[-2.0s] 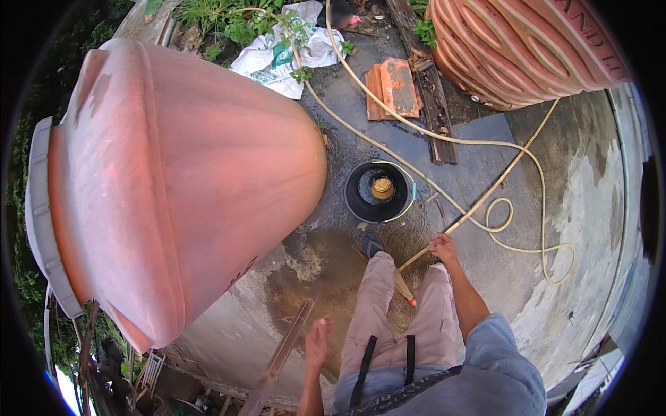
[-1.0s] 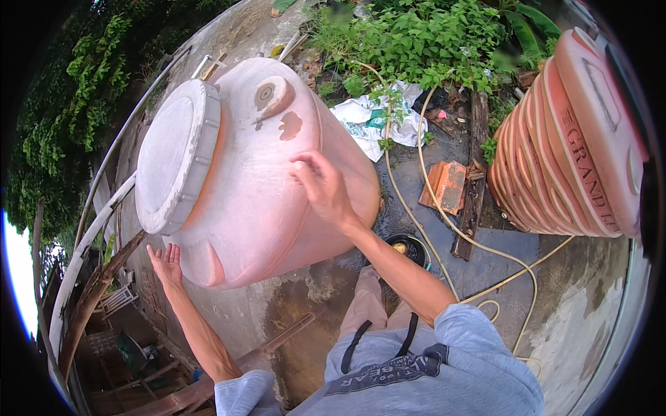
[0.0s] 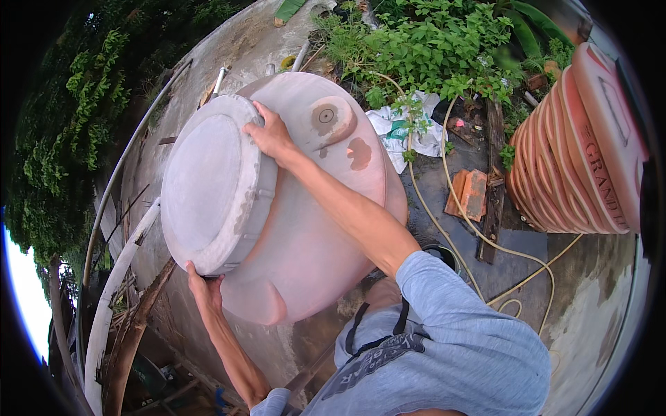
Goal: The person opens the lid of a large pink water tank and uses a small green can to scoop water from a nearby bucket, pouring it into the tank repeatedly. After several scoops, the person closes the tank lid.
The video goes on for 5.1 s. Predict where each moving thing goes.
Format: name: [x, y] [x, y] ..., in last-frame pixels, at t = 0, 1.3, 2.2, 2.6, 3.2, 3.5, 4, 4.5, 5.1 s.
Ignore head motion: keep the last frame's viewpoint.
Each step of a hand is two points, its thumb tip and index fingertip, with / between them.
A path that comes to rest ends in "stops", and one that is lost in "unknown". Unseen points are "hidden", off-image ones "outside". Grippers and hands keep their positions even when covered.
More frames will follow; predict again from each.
left hand: [187, 260]/[201, 257] [188, 257]/[199, 253] [183, 251]/[194, 248] [214, 257]/[222, 248] [208, 253]/[214, 250] [211, 268]/[227, 261] [206, 254]/[212, 249] [191, 272]/[205, 268] [213, 240]/[221, 233]
right hand: [245, 127]/[257, 104] [244, 174]/[272, 137] [244, 168]/[274, 136] [251, 114]/[267, 97] [243, 137]/[260, 109] [245, 129]/[270, 110] [247, 149]/[266, 118] [241, 186]/[279, 149] [246, 112]/[272, 96]

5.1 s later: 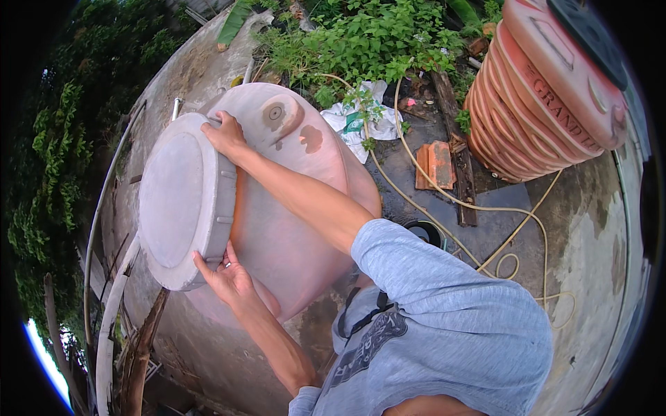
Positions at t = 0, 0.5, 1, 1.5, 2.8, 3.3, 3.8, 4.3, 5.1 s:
round gray tank lid: [185, 202] [184, 199] [164, 205] [163, 209] [177, 208] [195, 162] [386, 115] [468, 130] [462, 195]
left hand: [193, 252]/[200, 248] [181, 266]/[188, 262] [154, 266]/[160, 256] [142, 268]/[150, 252] [175, 280]/[178, 271] [179, 282]/[179, 261] [312, 200]/[274, 173] [410, 190]/[371, 164] [424, 250]/[413, 242]
right hand: [202, 129]/[223, 111] [204, 157]/[233, 134] [168, 132]/[182, 129] [171, 130]/[181, 130] [182, 163]/[198, 149] [267, 148]/[282, 117] [473, 167]/[463, 152] [524, 190]/[519, 175] [526, 222]/[523, 203]

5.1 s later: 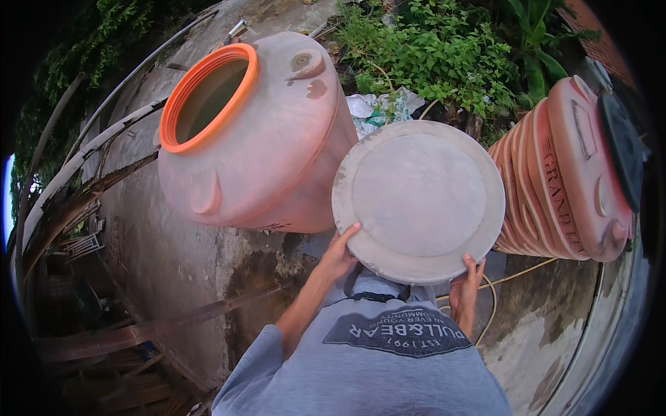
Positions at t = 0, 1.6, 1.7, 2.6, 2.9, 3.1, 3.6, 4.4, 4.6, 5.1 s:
round gray tank lid: [418, 201] [198, 252] [204, 257] [289, 258] [297, 254] [297, 254] [305, 248] stops
small green tin can: [376, 248] [376, 248] [376, 248] [376, 248] [376, 248] [376, 248] [377, 250] [375, 250] [375, 249] [390, 246]
left hand: [359, 226]/[358, 221] [166, 283]/[183, 279] [164, 285]/[182, 277] [257, 260]/[253, 264] [267, 246]/[265, 252] [266, 246]/[260, 252] [277, 244]/[276, 253] [273, 234]/[272, 249] [272, 237]/[270, 253] [280, 246]/[275, 261]
right hand: [466, 257]/[475, 245] [247, 275]/[234, 244] [251, 280]/[235, 252] [357, 265]/[362, 257] [389, 262]/[393, 259] [384, 262]/[388, 259] [379, 256]/[385, 251] [380, 254]/[386, 251] [381, 254]/[386, 253] [389, 254]/[399, 252]

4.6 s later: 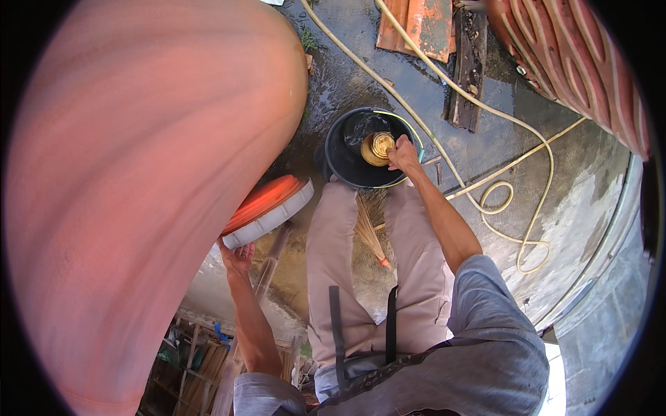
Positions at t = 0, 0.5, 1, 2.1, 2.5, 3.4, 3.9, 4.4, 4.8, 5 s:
small green tin can: [378, 148] [408, 150] [419, 192] hidden hidden [70, 187] hidden hidden hidden [413, 97]
left hand: [215, 228]/[233, 235] [231, 238]/[245, 244] [229, 255]/[233, 248] unknown
right hand: [391, 151]/[399, 145] [409, 165]/[425, 148] [416, 215]/[431, 187] unknown

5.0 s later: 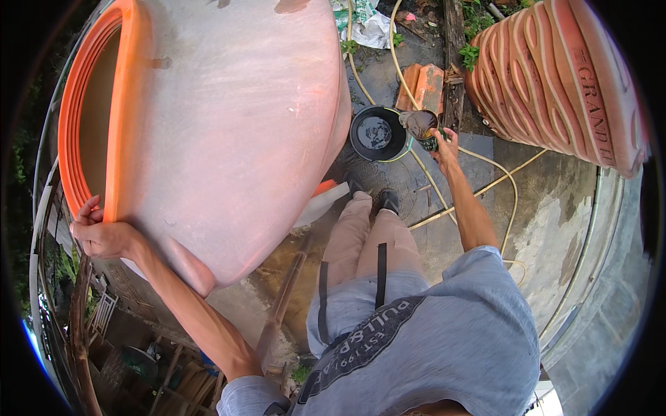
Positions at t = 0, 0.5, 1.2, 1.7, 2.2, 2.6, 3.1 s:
small green tin can: [421, 128] [435, 146] [457, 100] [457, 108] [453, 83] [463, 68] outside
right hand: [430, 129]/[442, 129] [423, 148]/[445, 143] [453, 98]/[478, 110] [456, 104]/[476, 115] [455, 81]/[475, 92] [466, 67]/[485, 81] outside

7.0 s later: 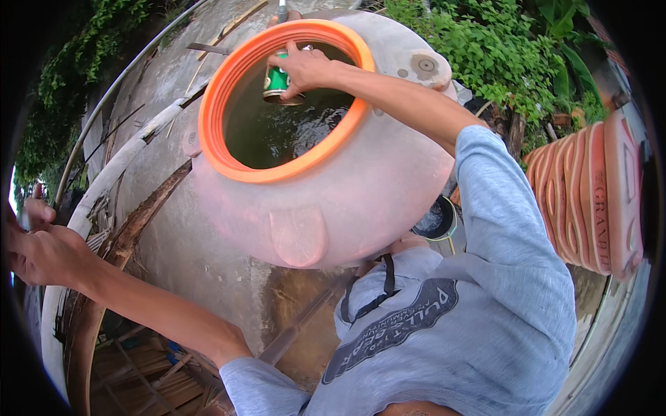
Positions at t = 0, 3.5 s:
small green tin can: [284, 78] [376, 66]
right hand: [290, 97]/[275, 64] [380, 99]/[409, 54]

